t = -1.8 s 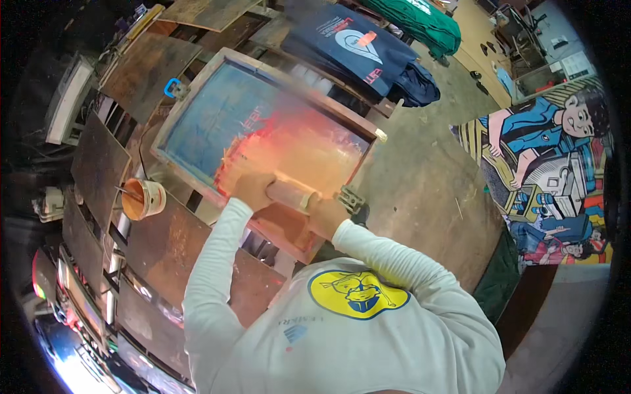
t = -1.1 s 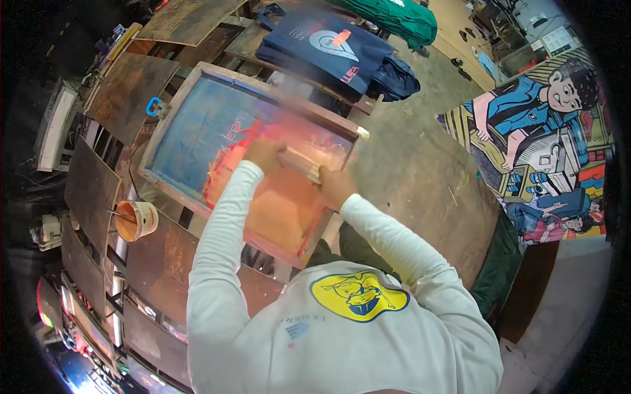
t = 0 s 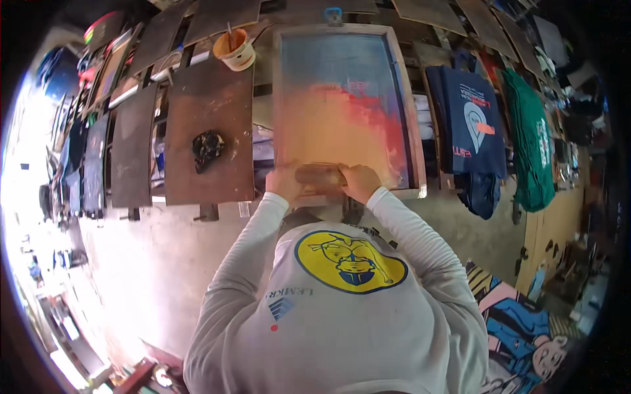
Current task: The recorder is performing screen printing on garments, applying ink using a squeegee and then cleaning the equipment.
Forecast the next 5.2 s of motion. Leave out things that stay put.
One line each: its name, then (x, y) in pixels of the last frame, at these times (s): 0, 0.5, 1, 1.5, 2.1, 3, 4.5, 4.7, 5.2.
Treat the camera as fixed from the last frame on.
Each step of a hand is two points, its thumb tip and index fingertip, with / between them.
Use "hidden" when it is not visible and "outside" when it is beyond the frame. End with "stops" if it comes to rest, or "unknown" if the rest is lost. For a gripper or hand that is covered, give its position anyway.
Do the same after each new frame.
wooden squeegee: (319, 176) (318, 162) (324, 136) (326, 171) (327, 202) (233, 349) (331, 134) (332, 127) (332, 165)
left hand: (305, 181)/(300, 167) (308, 174)/(296, 159) (312, 142)/(297, 132) (309, 180)/(284, 167) (269, 265)/(266, 265) (242, 354)/(247, 347) (314, 136)/(317, 116) (319, 126)/(317, 108) (310, 167)/(309, 152)
right hand: (343, 184)/(344, 174) (336, 169)/(340, 155) (339, 139)/(344, 133) (352, 169)/(352, 157) (314, 237)/(314, 232) (255, 361)/(254, 352) (350, 145)/(358, 138) (349, 133)/(356, 126) (351, 169)/(360, 162)

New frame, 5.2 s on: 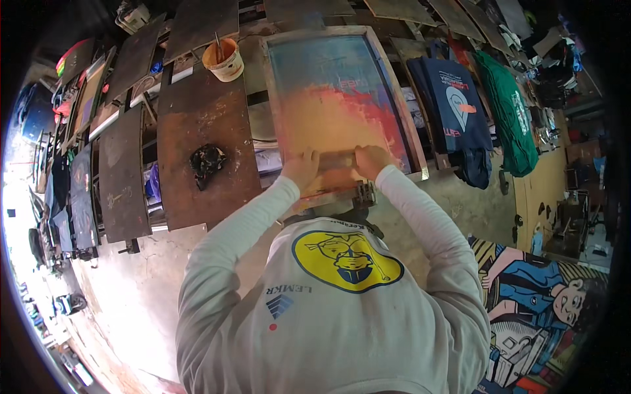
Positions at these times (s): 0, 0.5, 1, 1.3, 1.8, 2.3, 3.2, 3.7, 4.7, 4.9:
wooden squeegee: (336, 163) (332, 155) (332, 147) (330, 146) (331, 144) (332, 146) (332, 163) (328, 173) (318, 175) (323, 147)
left hand: (316, 167)/(313, 153) (321, 162)/(318, 148) (320, 153)/(318, 136) (319, 152)/(317, 132) (317, 154)/(312, 135) (315, 152)/(313, 142) (322, 176)/(320, 161) (319, 180)/(319, 167) (304, 172)/(317, 158) (307, 156)/(314, 140)
right hand: (355, 163)/(362, 155) (350, 158)/(348, 143) (343, 152)/(341, 133) (343, 151)/(340, 131) (342, 152)/(337, 131) (345, 145)/(340, 136) (343, 171)/(341, 155) (335, 185)/(340, 179) (334, 179)/(336, 176) (338, 150)/(337, 144)

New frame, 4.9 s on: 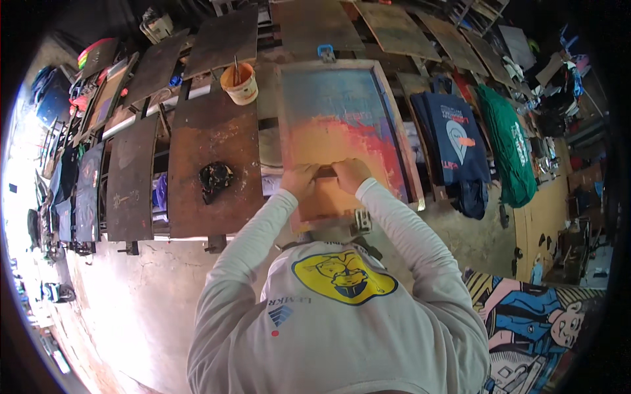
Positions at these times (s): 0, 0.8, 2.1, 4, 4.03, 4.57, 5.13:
wooden squeegee: (325, 172) (323, 200) (333, 189) (402, 177) stops
left hand: (310, 180)/(318, 165) (277, 208)/(295, 189) (262, 263)/(273, 233) (175, 242)/(188, 229) (174, 245)/(186, 232) (174, 273)/(181, 260) (207, 310)/(209, 297)
right hand: (339, 177)/(339, 171) (343, 201)/(339, 193) (358, 187)/(358, 183) (232, 203)/(231, 202) (227, 202)/(225, 200) (222, 181)/(221, 177) (223, 184)/(222, 182)

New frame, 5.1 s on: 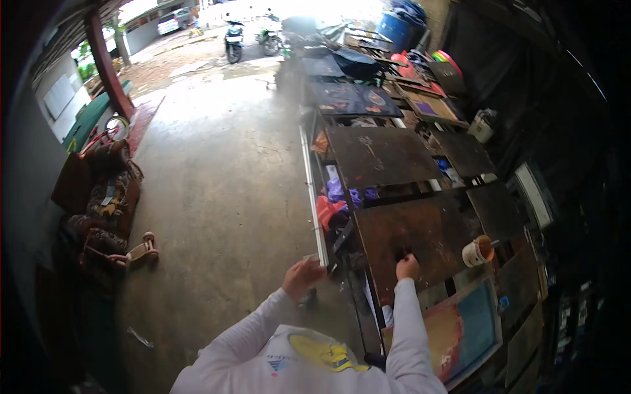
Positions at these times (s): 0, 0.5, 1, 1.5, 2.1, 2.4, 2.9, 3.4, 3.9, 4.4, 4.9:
black ink-stained rag: (402, 255) (375, 300) (224, 256) (203, 241) (282, 218) (312, 211) (307, 170) (306, 174) (316, 180) (333, 184) (334, 195)
left hand: (305, 261)/(317, 262) (245, 283)/(264, 281) (136, 238)/(168, 227) (158, 231)/(189, 227) (249, 203)/(278, 209) (253, 174)/(286, 183) (275, 143)/(305, 161) (285, 134)/(305, 156) (303, 155)/(318, 176) (317, 175)/(333, 181) (320, 188)/(333, 188)
right hand: (405, 261)/(406, 259) (380, 303)/(382, 300) (244, 261)/(241, 256) (231, 250)/(228, 242) (288, 227)/(289, 222) (333, 214)/(331, 207) (317, 188)/(317, 181) (317, 194)/(319, 190) (320, 197)/(320, 195) (346, 195)/(342, 193) (344, 198)/(338, 204)

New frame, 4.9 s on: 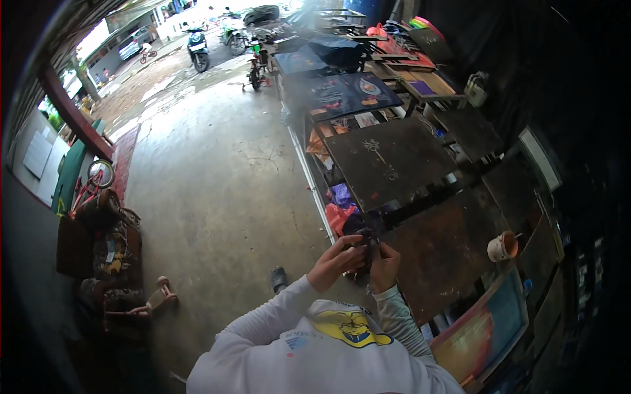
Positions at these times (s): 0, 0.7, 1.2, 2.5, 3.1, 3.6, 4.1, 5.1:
black ink-stained rag: (364, 248) (337, 206) (318, 191) (281, 185) (328, 225) (372, 235) (401, 260) (385, 285)
left hand: (350, 249)/(360, 238) (309, 211)/(328, 201) (298, 185)/(317, 181) (254, 170)/(276, 171) (274, 188)/(297, 183) (322, 209)/(349, 210) (384, 259)/(393, 247) (387, 256)/(390, 272)
right hand: (373, 242)/(367, 249) (346, 210)/(340, 217) (330, 188)/(322, 197) (292, 191)/(287, 191) (345, 213)/(342, 214) (381, 235)/(374, 235) (404, 261)/(399, 260) (389, 292)/(386, 289)

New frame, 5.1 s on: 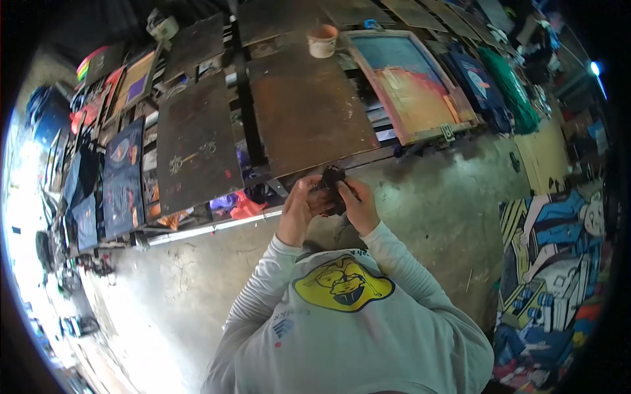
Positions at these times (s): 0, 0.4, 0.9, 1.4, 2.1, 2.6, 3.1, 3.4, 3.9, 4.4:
black ink-stained rag: (332, 189) (319, 175) (315, 161) (303, 186) (325, 255) (339, 266) (342, 228) (344, 166) (307, 112) (307, 112)
left hand: (299, 183)/(318, 179) (260, 180)/(277, 174) (302, 156)/(305, 149) (296, 201)/(291, 192) (352, 293)/(333, 290) (382, 345)/(356, 357) (373, 249)/(354, 244) (355, 206)/(338, 204) (338, 184)/(327, 176) (331, 140)/(338, 136)
right hand: (340, 183)/(336, 185) (327, 159)/(323, 159) (325, 150)/(322, 150) (308, 178)/(310, 184) (338, 273)/(332, 276) (365, 294)/(359, 295) (374, 235)/(369, 239) (361, 156)/(356, 154) (354, 123)/(354, 123) (408, 166)/(400, 159)

